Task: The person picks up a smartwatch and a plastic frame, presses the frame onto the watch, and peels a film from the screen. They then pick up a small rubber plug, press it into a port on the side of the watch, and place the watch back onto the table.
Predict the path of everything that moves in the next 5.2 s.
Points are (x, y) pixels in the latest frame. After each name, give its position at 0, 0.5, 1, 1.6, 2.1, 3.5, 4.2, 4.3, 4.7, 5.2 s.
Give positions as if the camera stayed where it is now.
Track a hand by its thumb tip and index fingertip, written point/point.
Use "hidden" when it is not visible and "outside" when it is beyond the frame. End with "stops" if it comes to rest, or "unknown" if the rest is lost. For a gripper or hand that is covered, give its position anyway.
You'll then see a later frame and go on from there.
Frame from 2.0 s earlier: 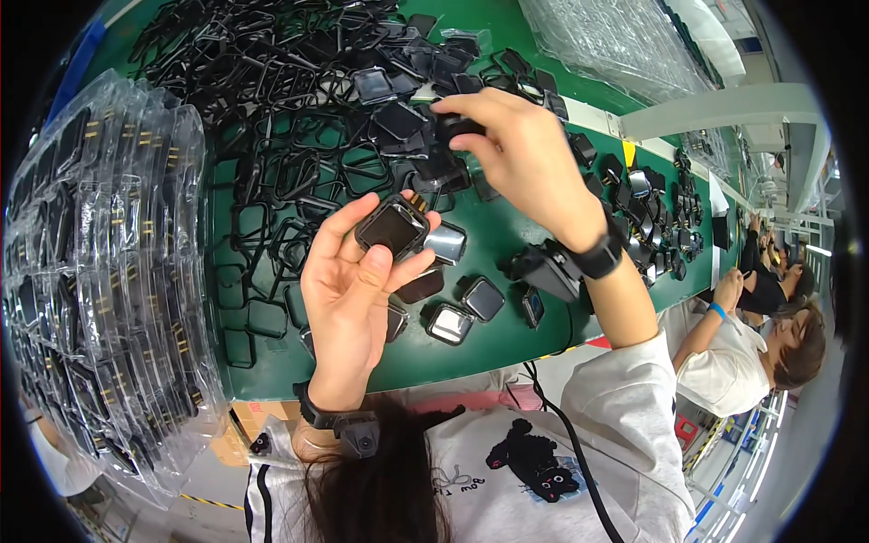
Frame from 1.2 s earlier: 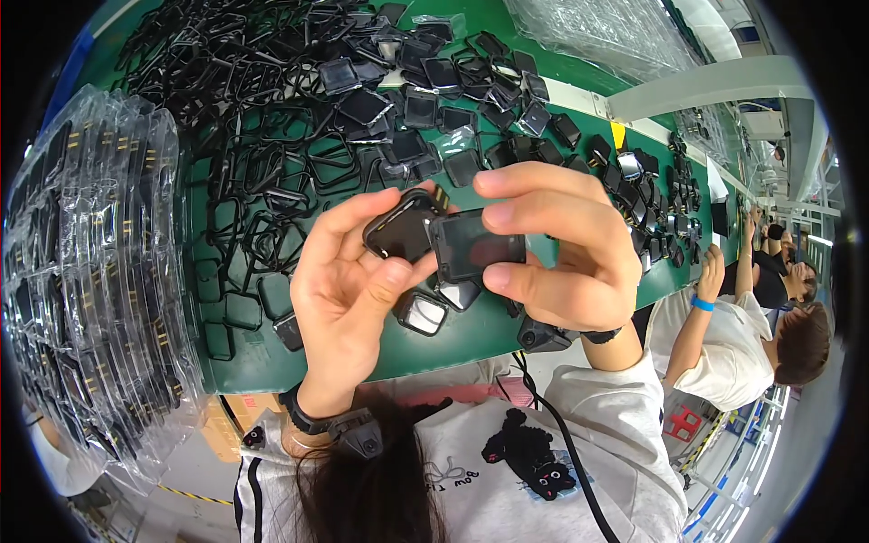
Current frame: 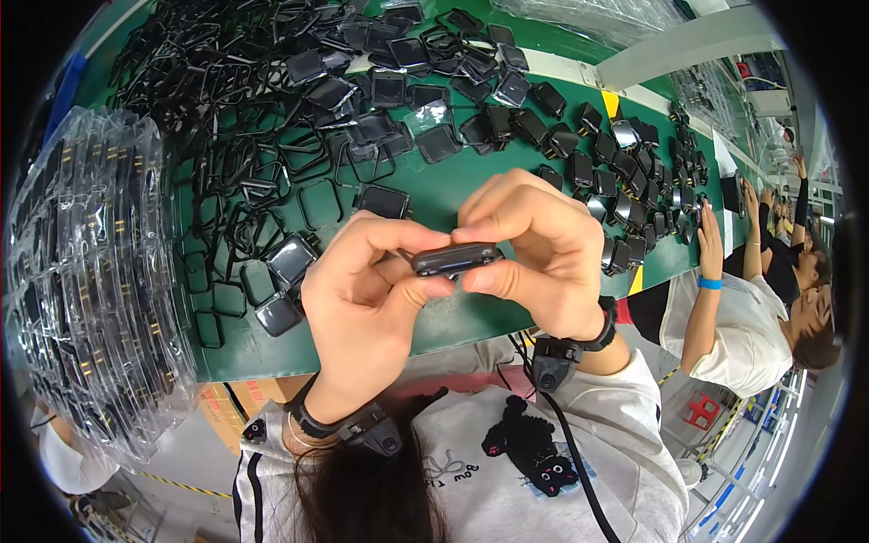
black smartwatch body: (455, 257) (475, 280) (465, 263) (521, 286) (574, 231) (537, 178) stops
black smartwatch body: hidden hidden hidden hidden (454, 280) (414, 227) (351, 219) (357, 214) (393, 227) (473, 238)
dark square watch cover: (456, 265) (472, 285) (459, 269) (512, 293) (568, 233) hidden hidden hidden hidden hidden
dark square watch cover: (437, 143) (437, 143) (437, 143) (437, 143) (437, 143) (437, 143) (470, 182) (458, 245) (534, 315) (481, 243)
left hand: (437, 276)/(431, 234) (470, 296)/(456, 260) (460, 271)/(450, 230) (497, 315)/(446, 241) (463, 298)/(456, 271) (395, 254)/(391, 199) (324, 231)/(330, 186) (322, 230)/(328, 178) (346, 246)/(353, 177) (441, 264)/(453, 200)
right hand: (458, 297)/(464, 243) (472, 305)/(485, 264) (475, 283)/(492, 241) (504, 333)/(509, 279) (552, 239)/(566, 194) (437, 205)/(429, 197) (485, 188)/(453, 178) (494, 235)/(472, 229) (534, 319)/(560, 331) (516, 261)/(519, 240)

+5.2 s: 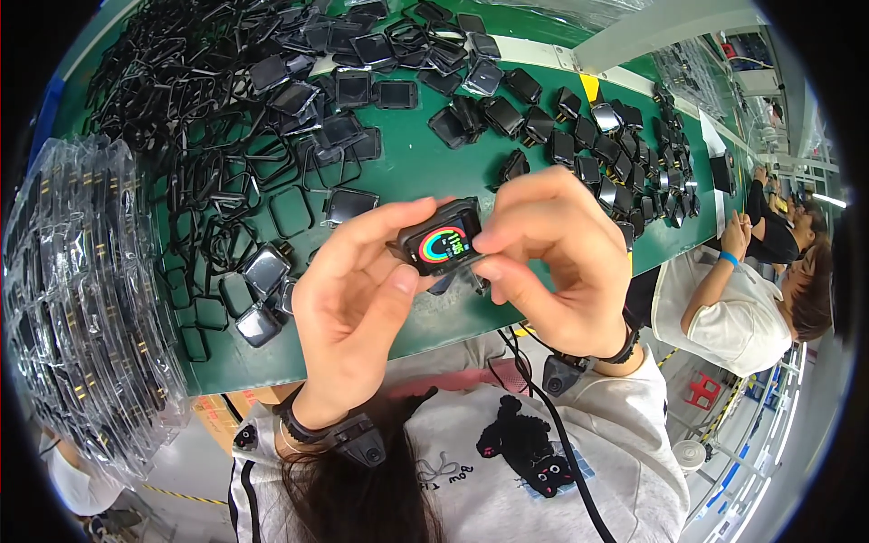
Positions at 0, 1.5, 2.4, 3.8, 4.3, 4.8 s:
black smartwatch body: (440, 238) (461, 297) (427, 288) stops
black smartwatch body: hidden hidden (284, 257) (374, 222) (330, 217) (402, 223)
dark square watch cover: (447, 243) (463, 299) (427, 291) stops
dark square watch cover: hidden hidden hidden (379, 89) (398, 110) (444, 242)
left hand: (409, 268)/(417, 200) (459, 304)/(450, 280) (287, 268)/(278, 201) (363, 241)/(354, 200) (314, 231)/(315, 188) (410, 261)/(390, 182)
right hand: (489, 259)/(489, 237) (486, 266)/(491, 215) (393, 165)/(377, 156) (382, 204)/(365, 185) (430, 132)/(403, 88) (474, 247)/(468, 219)

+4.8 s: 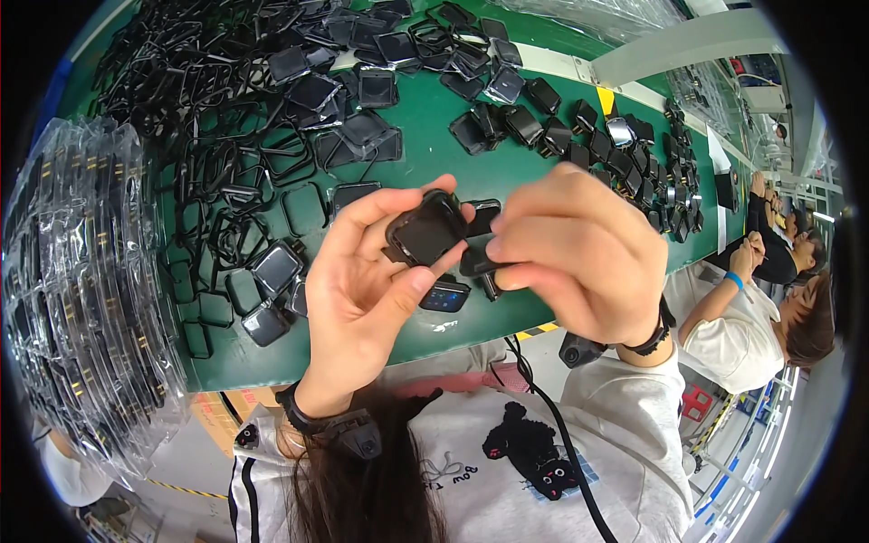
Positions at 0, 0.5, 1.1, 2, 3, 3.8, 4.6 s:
black smartwatch body: (426, 231) (456, 270) (455, 281) (490, 297) (457, 298) (572, 264) hidden
black smartwatch body: hidden hidden hidden hidden (487, 225) (537, 235) (298, 238)
dark square watch cover: (483, 258) (463, 276) (457, 291) (509, 320) (465, 308) (578, 266) hidden
left hand: (433, 270)/(417, 189) (466, 317)/(459, 214) (457, 296)/(434, 245) (467, 342)/(455, 251) (425, 298)/(441, 297) (519, 235)/(529, 217) (323, 261)/(298, 198)
right hand: (501, 260)/(500, 234) (477, 270)/(483, 238) (463, 307)/(476, 268) (516, 306)/(521, 269) (465, 300)/(469, 286) (564, 285)/(583, 244) (396, 160)/(387, 147)

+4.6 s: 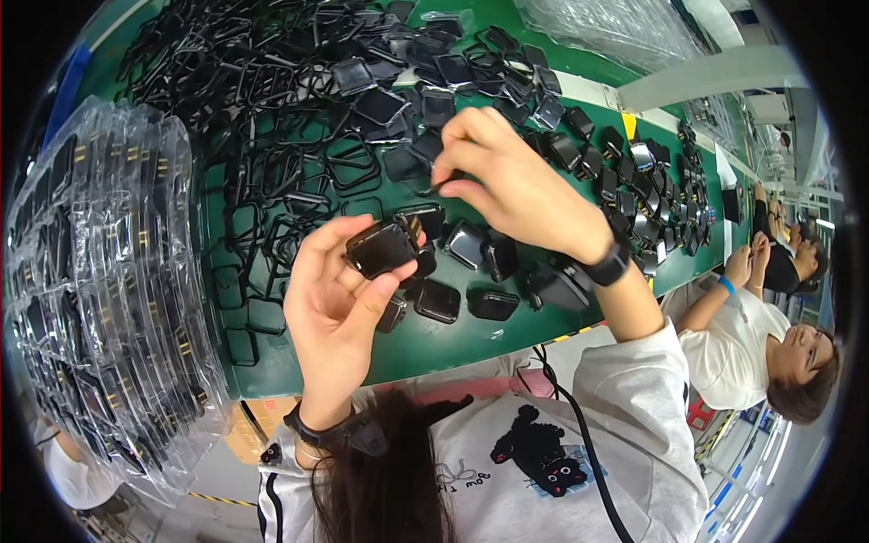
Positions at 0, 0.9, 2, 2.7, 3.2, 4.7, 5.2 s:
black smartwatch body: (382, 248) (412, 238) (404, 226) (484, 236) (505, 255) (542, 294) (609, 300)
dark square watch cover: hidden hidden (520, 266) (511, 298) (507, 261) (536, 299) (600, 305)
left hand: (403, 271)/(376, 210) (421, 264)/(401, 203) (400, 245)/(381, 188) (471, 260)/(463, 199) (488, 279)/(499, 216) (540, 315)/(531, 279) (582, 332)/(580, 269)
right hand: (456, 179)/(450, 167) (507, 258)/(496, 216) (555, 254)/(552, 264) (529, 302)/(534, 281) (529, 262)/(528, 240) (532, 311)/(544, 279) (610, 319)/(612, 273)

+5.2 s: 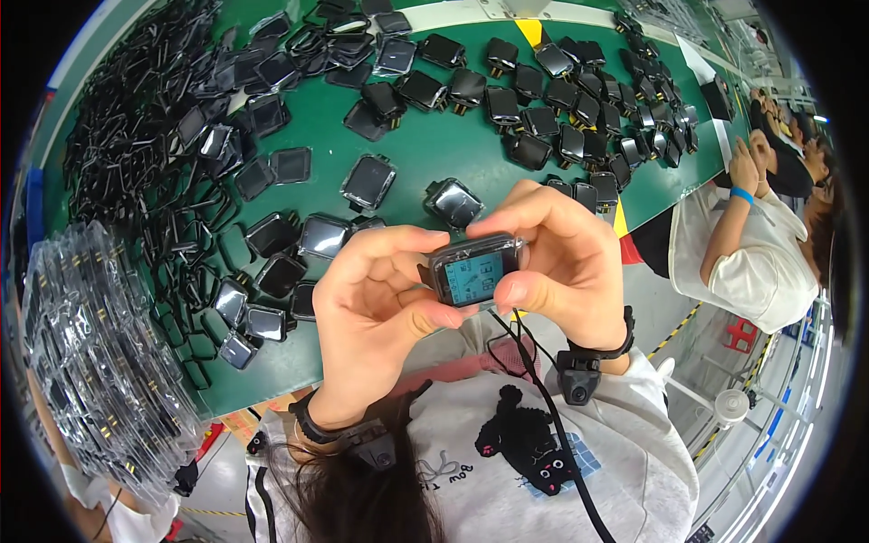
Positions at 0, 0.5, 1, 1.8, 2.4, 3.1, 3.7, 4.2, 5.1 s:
black smartwatch body: (472, 269) (493, 261) (483, 265) (421, 300) (391, 342) (383, 350) (387, 343) (389, 352) (378, 359)
dark square watch cover: (474, 276) (493, 267) (484, 270) (425, 303) (397, 341) (389, 349) (391, 349) (391, 360) (379, 369)
left hand: (461, 315)/(434, 232) (480, 308)/(454, 227) (472, 313)/(447, 225) (428, 347)/(395, 283) (420, 379)/(370, 323) (410, 394)/(358, 315) (392, 370)/(388, 307) (411, 360)/(387, 323) (404, 377)/(376, 346)
right hand: (494, 293)/(479, 227) (509, 287)/(498, 221) (493, 291)/(487, 222) (439, 312)/(444, 260) (414, 370)/(397, 299) (413, 368)/(416, 350) (416, 353)/(430, 334) (413, 374)/(419, 329) (396, 374)/(381, 339)

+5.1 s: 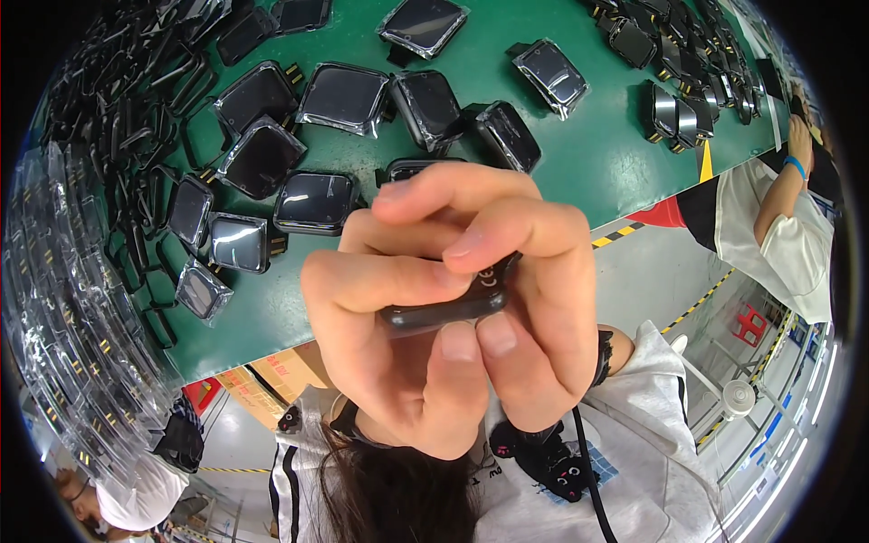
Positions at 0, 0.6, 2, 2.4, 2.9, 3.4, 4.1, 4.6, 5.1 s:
black smartwatch body: (445, 299) (438, 330) (411, 280) (387, 267) (382, 271) (391, 267) (398, 266) (399, 266) (399, 276)
dark square watch cover: (445, 320) (434, 352) (416, 292) (390, 278) (385, 281) (394, 276) hidden hidden hidden
left hand: (494, 337)/(445, 272) (464, 304)/(421, 242) (423, 280)/(381, 243) (409, 270)/(356, 234) (403, 286)/(362, 240) (405, 271)/(367, 233) (481, 320)/(465, 267) (482, 309)/(466, 269) (454, 365)/(419, 345)
right hand: (477, 331)/(455, 259) (419, 302)/(453, 305) (490, 322)/(544, 316) (457, 264)/(500, 275) (453, 281)/(470, 375) (462, 290)/(485, 346) (471, 312)/(552, 233) (470, 307)/(532, 245) (467, 328)/(535, 316)

